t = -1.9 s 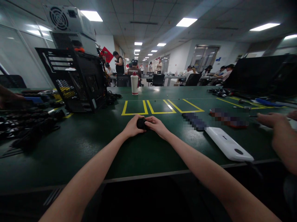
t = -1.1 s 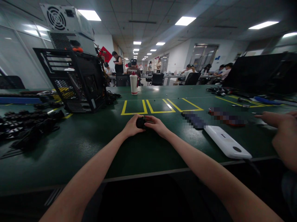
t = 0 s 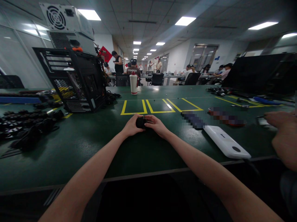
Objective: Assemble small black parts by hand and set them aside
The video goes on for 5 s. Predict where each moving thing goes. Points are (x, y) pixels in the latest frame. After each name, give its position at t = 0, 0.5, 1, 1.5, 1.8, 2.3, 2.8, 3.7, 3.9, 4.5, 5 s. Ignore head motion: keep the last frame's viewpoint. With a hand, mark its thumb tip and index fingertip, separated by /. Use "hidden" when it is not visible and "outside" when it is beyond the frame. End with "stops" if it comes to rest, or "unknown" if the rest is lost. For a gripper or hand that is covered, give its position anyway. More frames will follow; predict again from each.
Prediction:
black round plastic housing: (140, 123) (138, 121) (135, 137) (107, 168) (99, 167) (38, 171) (43, 164) (139, 121) stops
small black plastic cover: hidden (151, 123) (149, 135) hidden hidden hidden hidden hidden hidden hidden hidden
left hand: (145, 130)/(143, 117) (144, 127)/(140, 118) (140, 143)/(140, 126) (113, 178)/(121, 154) (107, 175)/(113, 156) (47, 171)/(55, 158) (54, 164)/(58, 156) (145, 128)/(142, 116) (144, 127)/(142, 116) (145, 129)/(145, 116) (145, 129)/(145, 117)
right hand: (146, 126)/(145, 118) (151, 124)/(151, 116) (150, 138)/(145, 131) (109, 180)/(111, 140) (93, 181)/(104, 143) (158, 152)/(155, 143) (168, 154)/(164, 146) (144, 120)/(142, 118) (144, 121)/(142, 118) (146, 122)/(145, 118) (145, 127)/(145, 120)

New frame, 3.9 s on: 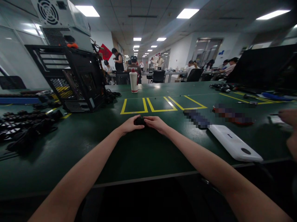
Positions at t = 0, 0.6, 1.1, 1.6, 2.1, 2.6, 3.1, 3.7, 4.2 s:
right hand: (144, 121)/(142, 117) (146, 122)/(145, 118) (145, 128)/(145, 120) stops

